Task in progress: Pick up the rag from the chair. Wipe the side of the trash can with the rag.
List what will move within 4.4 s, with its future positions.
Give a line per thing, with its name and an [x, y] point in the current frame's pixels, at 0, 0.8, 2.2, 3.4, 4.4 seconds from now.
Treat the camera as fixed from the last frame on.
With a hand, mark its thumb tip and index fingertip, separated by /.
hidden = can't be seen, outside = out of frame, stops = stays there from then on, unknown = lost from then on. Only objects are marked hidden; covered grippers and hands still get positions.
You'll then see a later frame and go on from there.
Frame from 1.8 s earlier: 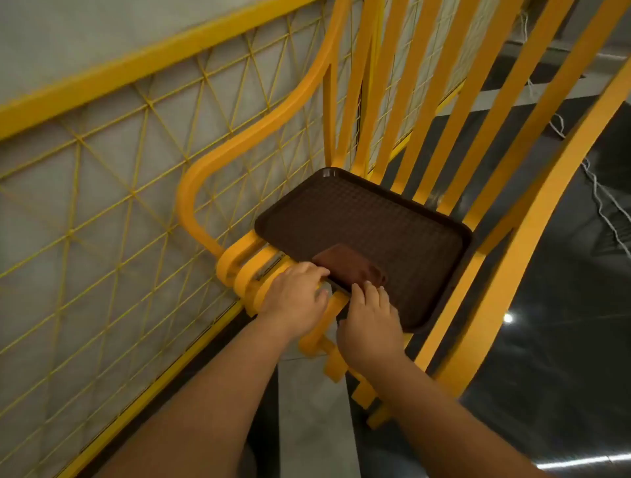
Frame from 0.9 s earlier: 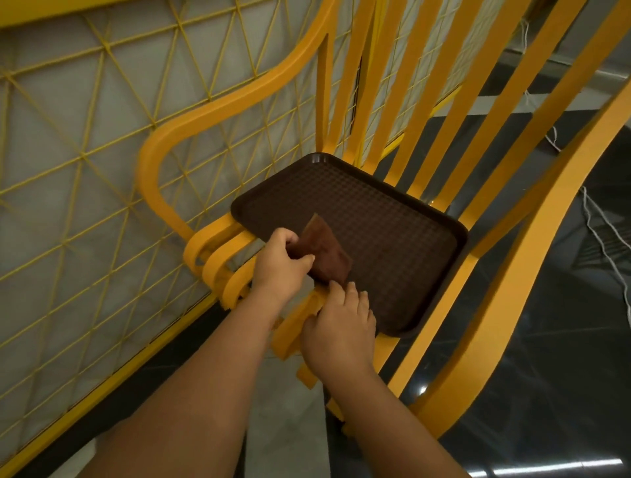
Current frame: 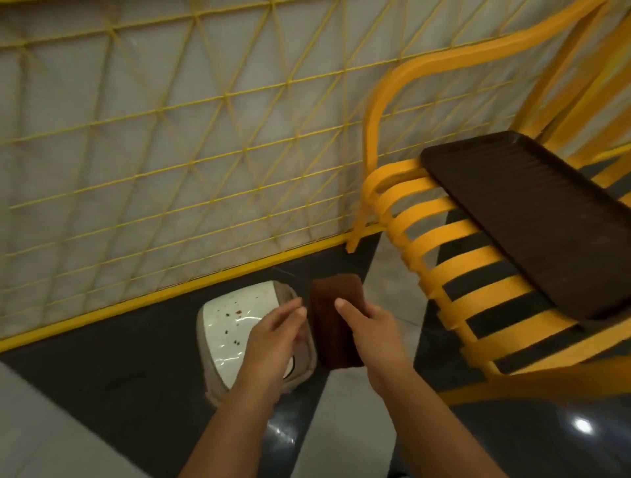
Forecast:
dark brown rag: [336, 320] [339, 378] [318, 378] [321, 386] [296, 413]
beige trash can with white swing lid: [251, 337] [251, 337] [247, 341] [241, 343] [237, 347]
left hand: [302, 309]/[303, 299] [287, 400]/[290, 402] [288, 378]/[288, 373] [276, 384]/[278, 381] [270, 397]/[260, 393]
right hand: [340, 300]/[335, 302] [339, 356]/[341, 347] [324, 395]/[312, 370] [319, 362]/[317, 359] [287, 385]/[289, 390]

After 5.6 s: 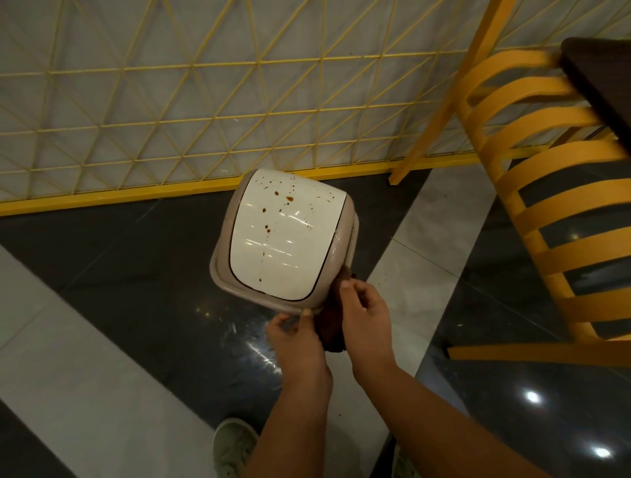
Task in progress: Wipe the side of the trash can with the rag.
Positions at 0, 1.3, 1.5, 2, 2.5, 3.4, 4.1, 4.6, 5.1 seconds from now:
dark brown rag: [332, 317] [335, 320] [349, 277] [337, 318] [336, 321] [330, 320] [332, 319] [336, 295] [338, 288]
left hand: [311, 307]/[298, 303] [312, 304]/[295, 298] [314, 306]/[299, 299] [312, 303]/[296, 298] [313, 303]/[297, 297] [303, 317]/[294, 310] [303, 315]/[296, 308] [293, 314]/[277, 305] [306, 309]/[288, 308]
right hand: [347, 278]/[338, 279] [337, 277]/[336, 280] [350, 236]/[350, 244] [341, 276]/[337, 282] [340, 283]/[339, 286] [339, 291]/[340, 288] [344, 280]/[338, 282] [352, 259]/[347, 262] [356, 254]/[359, 257]

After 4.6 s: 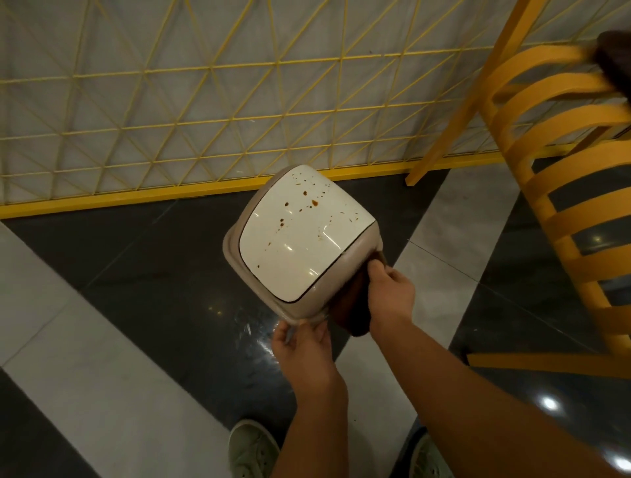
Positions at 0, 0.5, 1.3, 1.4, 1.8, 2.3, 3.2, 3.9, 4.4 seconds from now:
dark brown rag: [354, 300] [356, 291] [373, 273] [367, 277] [358, 282] [370, 264] [361, 279] [365, 266] [351, 292]
left hand: [311, 318]/[295, 308] [323, 313]/[306, 312] [298, 312]/[284, 301] [302, 309]/[279, 297] [301, 308]/[274, 289] [302, 308]/[275, 290] [300, 307]/[273, 289] [304, 308]/[277, 292] [307, 307]/[278, 291]
right hand: [370, 263]/[365, 265] [375, 257]/[378, 260] [387, 237]/[393, 236] [383, 239]/[381, 233] [375, 249]/[367, 235] [380, 228]/[377, 221] [366, 247]/[371, 248] [367, 233]/[372, 237] [360, 254]/[365, 257]

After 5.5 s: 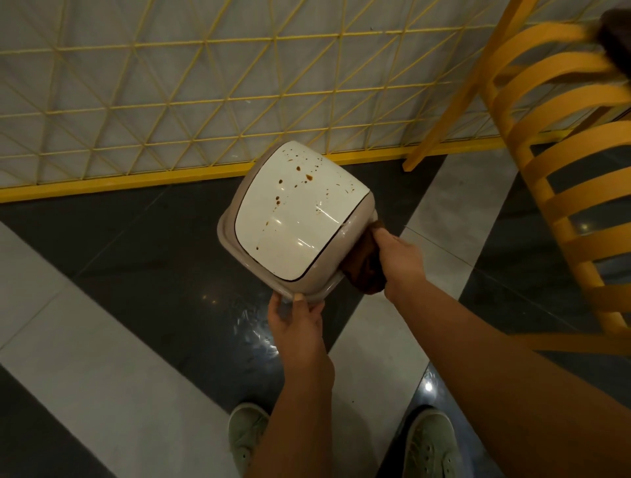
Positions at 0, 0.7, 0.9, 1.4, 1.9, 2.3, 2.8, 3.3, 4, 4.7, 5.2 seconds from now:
dark brown rag: [363, 262] [341, 297] [339, 304] [319, 320] [357, 296] [327, 312] [365, 297] [345, 303] [351, 288] [349, 269] [323, 311]
beige trash can with white swing lid: [297, 217] [297, 219] [297, 217] [287, 218] [277, 225] [276, 223] [281, 226] [273, 234] [276, 232] stops
left hand: [303, 293]/[283, 285] [300, 297]/[297, 292] [303, 295]/[300, 292] [305, 304]/[312, 294] [314, 291]/[302, 282] [303, 286]/[291, 276] [305, 295]/[293, 285] [305, 297]/[286, 281] [303, 297]/[282, 281] [301, 293]/[279, 285] [301, 296]/[288, 290]
right hand: [372, 228]/[371, 234] [353, 261]/[350, 258] [347, 268]/[343, 265] [312, 301]/[307, 298] [364, 259]/[365, 249] [315, 281]/[311, 274] [375, 259]/[370, 259] [352, 269]/[352, 259] [348, 252]/[353, 250] [346, 231]/[352, 229] [329, 287]/[335, 289]

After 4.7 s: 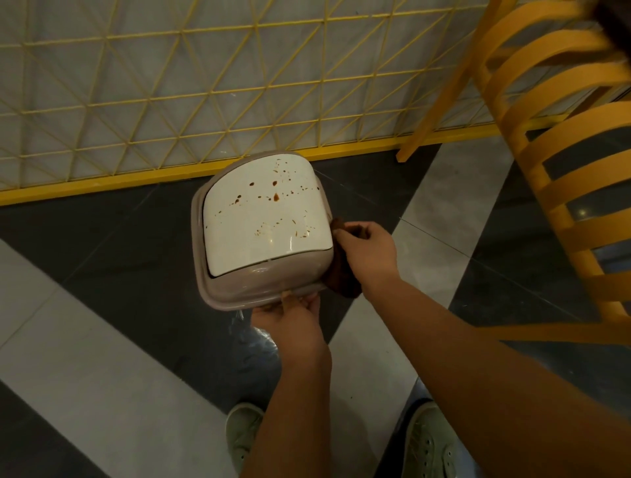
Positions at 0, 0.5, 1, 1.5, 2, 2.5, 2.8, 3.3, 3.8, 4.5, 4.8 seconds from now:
dark brown rag: [341, 265] [315, 309] [337, 264] [325, 288] [352, 314] [335, 299] [331, 262] [334, 256] [325, 287] [315, 310] [319, 299]
beige trash can with white swing lid: [263, 227] [266, 228] [264, 227] [265, 227] [264, 224] [259, 225] [256, 230] [255, 229] [253, 248] stops
left hand: [292, 291]/[270, 284] [292, 294]/[279, 289] [302, 291]/[275, 284] [298, 292]/[275, 286] [290, 293]/[264, 286] [318, 296]/[299, 285] [314, 303]/[289, 294] [305, 300]/[289, 294] [289, 328]/[266, 319] [286, 331]/[265, 321] [286, 327]/[270, 322]
right hand: [337, 226]/[343, 224] [321, 284]/[327, 286] [340, 226]/[341, 222] [345, 253]/[339, 246] [341, 283]/[334, 282] [342, 277]/[343, 264] [333, 235]/[335, 226] [330, 231]/[335, 236] [330, 260]/[332, 261] [313, 281]/[325, 277] [315, 258]/[330, 260]

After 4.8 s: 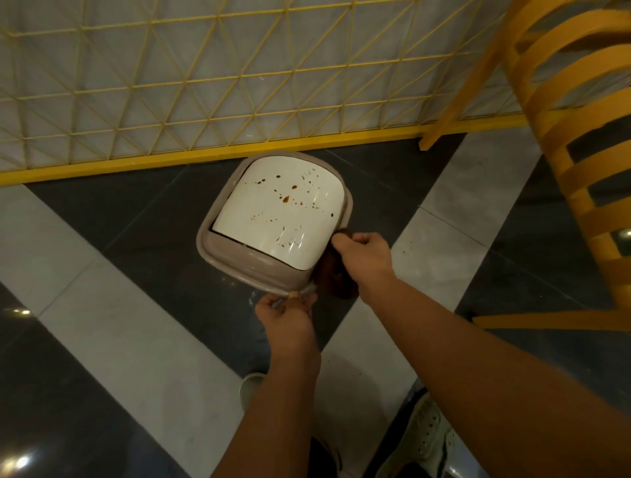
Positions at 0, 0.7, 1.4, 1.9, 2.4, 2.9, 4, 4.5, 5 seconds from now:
dark brown rag: [334, 271] [363, 261] [356, 236] [353, 245] [325, 320] [352, 254] [306, 287] [325, 250] [331, 282]
beige trash can with white swing lid: [275, 220] [277, 219] [275, 217] [274, 216] [275, 214] [265, 217] [258, 208] [256, 220] [284, 217]
left hand: [303, 294]/[288, 287] [306, 288]/[290, 286] [294, 286]/[268, 270] [292, 285]/[267, 268] [296, 283]/[269, 264] [268, 284]/[234, 284] [282, 279]/[247, 274] [258, 289]/[230, 276] [289, 279]/[277, 269]
right hand: [332, 232]/[346, 235] [372, 233]/[372, 231] [353, 199]/[344, 197] [348, 215]/[341, 211] [305, 289]/[302, 286] [360, 229]/[361, 234] [312, 259]/[310, 261] [332, 222]/[331, 221] [344, 257]/[342, 258]

